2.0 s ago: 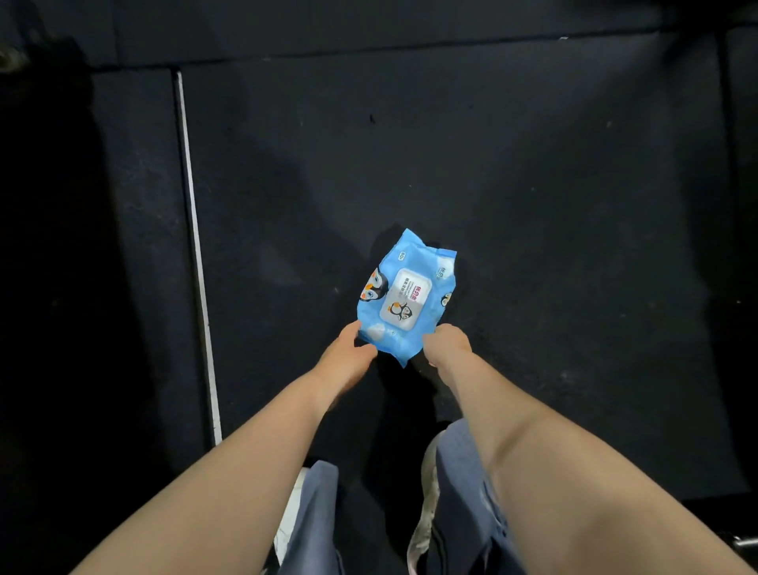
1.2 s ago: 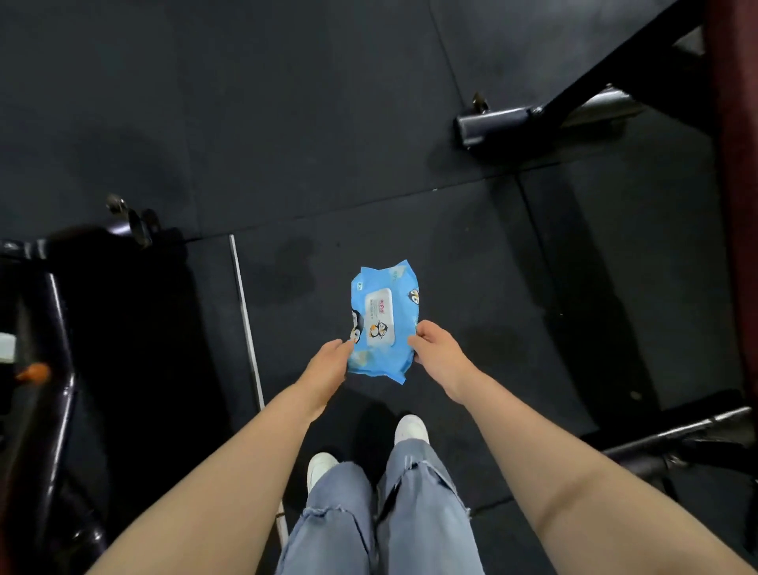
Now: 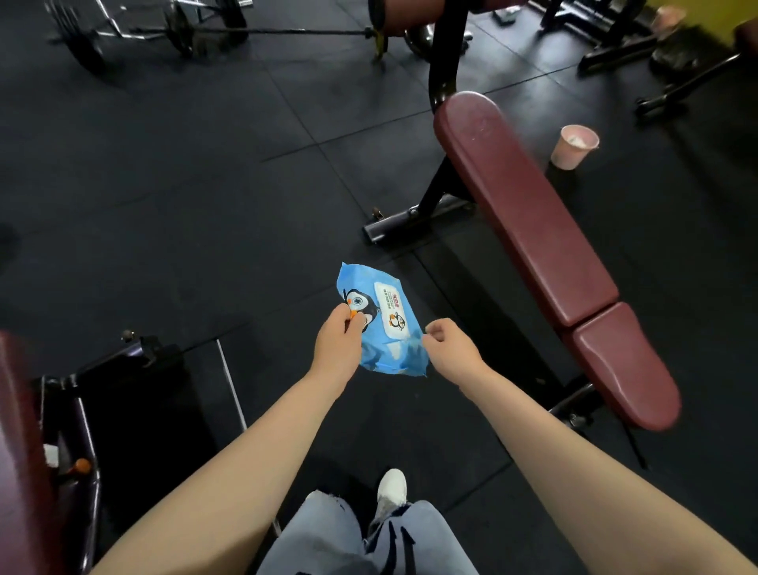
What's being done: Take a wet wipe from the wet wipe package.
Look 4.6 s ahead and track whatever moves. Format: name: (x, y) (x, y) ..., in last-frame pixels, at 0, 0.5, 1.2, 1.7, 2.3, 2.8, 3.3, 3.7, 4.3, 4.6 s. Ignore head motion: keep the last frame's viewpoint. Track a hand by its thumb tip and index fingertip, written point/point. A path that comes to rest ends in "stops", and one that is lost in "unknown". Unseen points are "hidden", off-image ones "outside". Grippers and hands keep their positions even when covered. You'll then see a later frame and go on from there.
blue wet wipe package: (384, 322) (407, 317) (412, 288) (423, 273) (416, 281) (409, 304) (398, 322) (396, 327) (393, 333) (390, 331)
left hand: (358, 316)/(355, 333) (387, 313)/(381, 328) (409, 300)/(382, 258) (418, 276)/(414, 251) (388, 249)/(385, 258) (396, 279)/(393, 273) (399, 294)/(390, 286) (397, 295)/(389, 291) (393, 300)/(386, 294) (393, 300)/(384, 294)
right hand: (425, 333)/(427, 329) (437, 309)/(433, 326) (471, 266)/(453, 261) (477, 250)/(457, 247) (467, 257)/(447, 257) (466, 274)/(446, 276) (424, 321)/(424, 318) (416, 318)/(421, 315) (415, 315)/(421, 320) (418, 325)/(417, 313)

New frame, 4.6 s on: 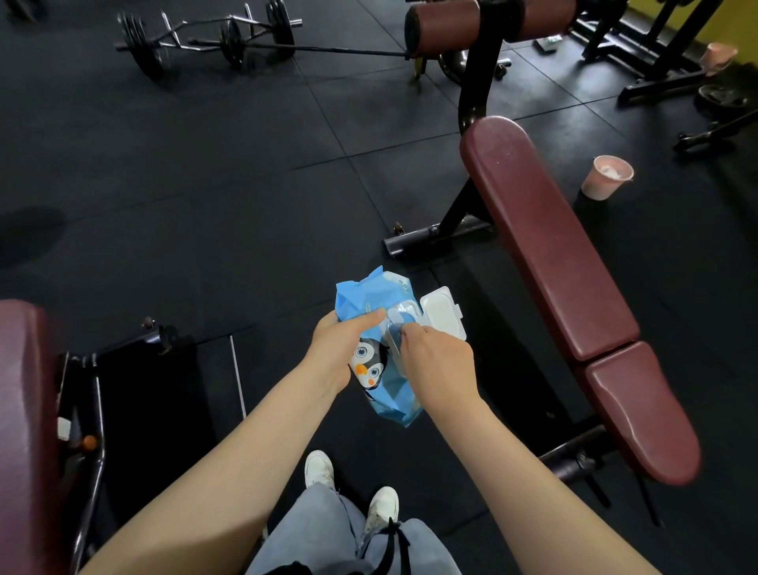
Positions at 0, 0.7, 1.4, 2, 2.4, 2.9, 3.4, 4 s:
blue wet wipe package: (380, 344) (369, 338) (372, 335) (374, 348) (376, 345) (377, 342) (362, 329) (369, 333)
white wet wipe: hidden hidden hidden hidden hidden hidden (435, 288) (427, 365)
left hand: (386, 313)/(379, 306) (371, 305)/(367, 301) (368, 292)/(373, 294) (366, 299)/(377, 305) (362, 300)/(370, 304) (363, 299)/(368, 302) (336, 301)/(344, 300) (351, 297)/(360, 299)
right hand: (409, 340)/(409, 329) (401, 329)/(404, 323) (395, 320)/(404, 327) (395, 325)/(401, 329) (420, 332)/(425, 345) (400, 328)/(408, 342) (464, 280)/(464, 289) (383, 312)/(407, 323)

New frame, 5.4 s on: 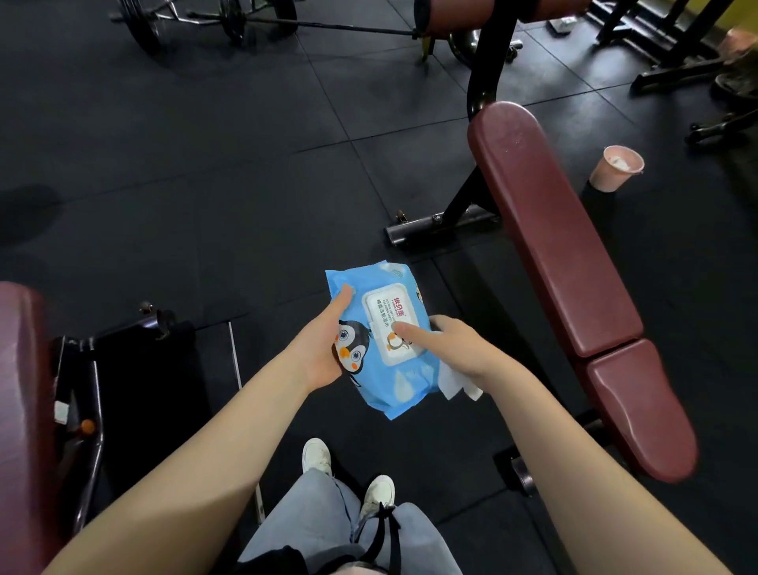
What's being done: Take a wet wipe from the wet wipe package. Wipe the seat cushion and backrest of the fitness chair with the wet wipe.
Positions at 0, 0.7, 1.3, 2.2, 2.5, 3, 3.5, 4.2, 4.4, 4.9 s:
white wet wipe: (457, 382) (448, 387) (407, 329) (375, 347) (350, 358) (244, 336) (130, 316) (42, 279) (19, 290) outside
left hand: (354, 287)/(377, 301) (388, 316)/(379, 298) (376, 317)/(380, 312) (355, 313)/(366, 320) (332, 346)/(322, 323) (226, 338)/(228, 332) (106, 314)/(106, 318) (20, 327)/(20, 328) outside outside
right hand: (394, 327)/(411, 330) (398, 327)/(408, 332) (409, 318)/(405, 313) (391, 334)/(388, 339) (368, 338)/(374, 326) (257, 327)/(251, 333) (131, 303)/(142, 308) (48, 273)/(38, 277) (26, 283)/(22, 291) outside

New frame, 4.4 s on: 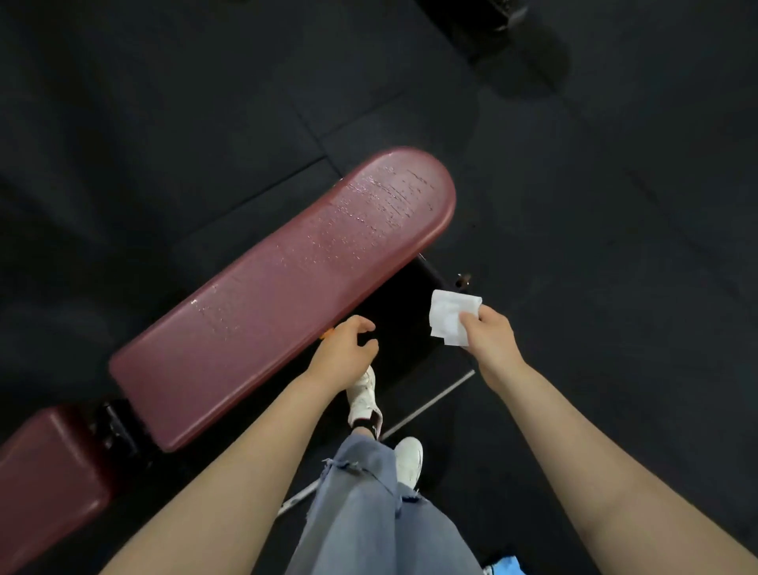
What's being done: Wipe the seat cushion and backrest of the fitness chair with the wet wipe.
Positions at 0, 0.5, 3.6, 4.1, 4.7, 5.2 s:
white wet wipe: (452, 317) (430, 169) (431, 182) (378, 231) (319, 297) (393, 224)
left hand: (374, 340)/(373, 324) (340, 269)/(330, 251) (314, 309)/(298, 295) (310, 321)/(295, 310) (322, 336)/(306, 324) (327, 327)/(311, 317)
right hand: (467, 323)/(452, 318) (442, 177)/(437, 170) (425, 198)/(422, 184) (389, 240)/(374, 235) (336, 299)/(314, 300) (397, 246)/(391, 231)

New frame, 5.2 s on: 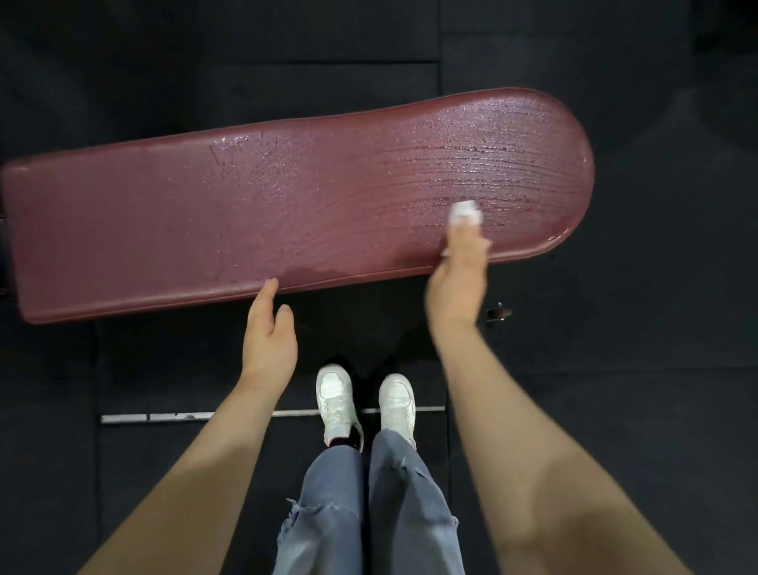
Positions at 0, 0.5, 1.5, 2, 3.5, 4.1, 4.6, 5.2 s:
white wet wipe: (465, 216) (346, 245) (582, 218) hidden (565, 212) (533, 203) (503, 101) (485, 88)
left hand: (282, 307)/(273, 277) (244, 298)/(235, 269) (337, 288)/(325, 250) (367, 232)/(361, 191) (363, 229)/(362, 189) stops
right hand: (450, 251)/(455, 224) (379, 272)/(355, 266) (575, 241)/(584, 212) (525, 101)/(509, 95) (566, 206)/(563, 205) (537, 206)/(532, 199) (515, 104)/(510, 108) (499, 92)/(494, 95)

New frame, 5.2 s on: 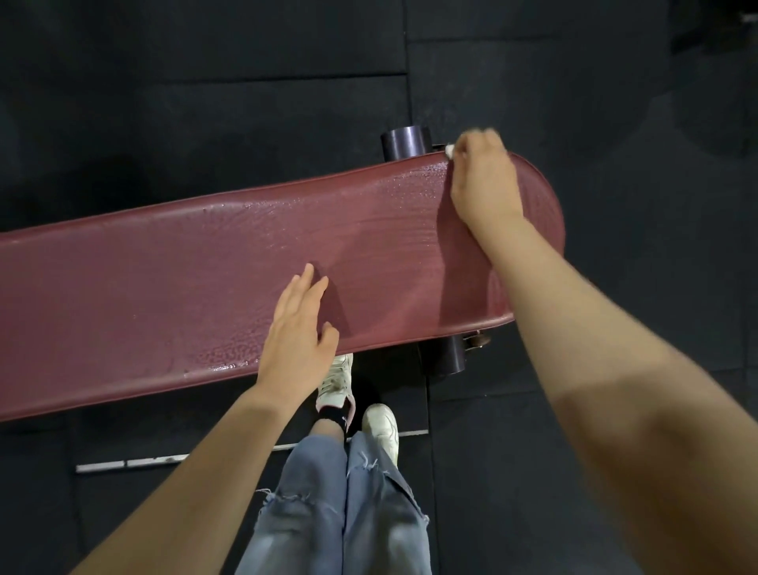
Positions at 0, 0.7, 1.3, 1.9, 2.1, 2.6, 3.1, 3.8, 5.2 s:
white wet wipe: (451, 151) (430, 276) (381, 182) (352, 196) (333, 331) (307, 371) (264, 262) (214, 352) (245, 388)
left hand: (324, 320)/(322, 272) (324, 323)/(320, 274) (308, 342)/(298, 294) (272, 361)/(258, 314) (257, 364)/(243, 316) (240, 368)/(226, 323) (214, 375)/(197, 331) (185, 379)/(160, 335) (178, 437)/(152, 389)
right hand: (466, 157)/(462, 157) (434, 291)/(423, 292) (397, 187)/(392, 189) (368, 205)/(362, 201) (348, 341)/(338, 339) (324, 370)/(329, 371) (285, 272)/(277, 265) (216, 359)/(229, 355) (258, 392)/(256, 388)

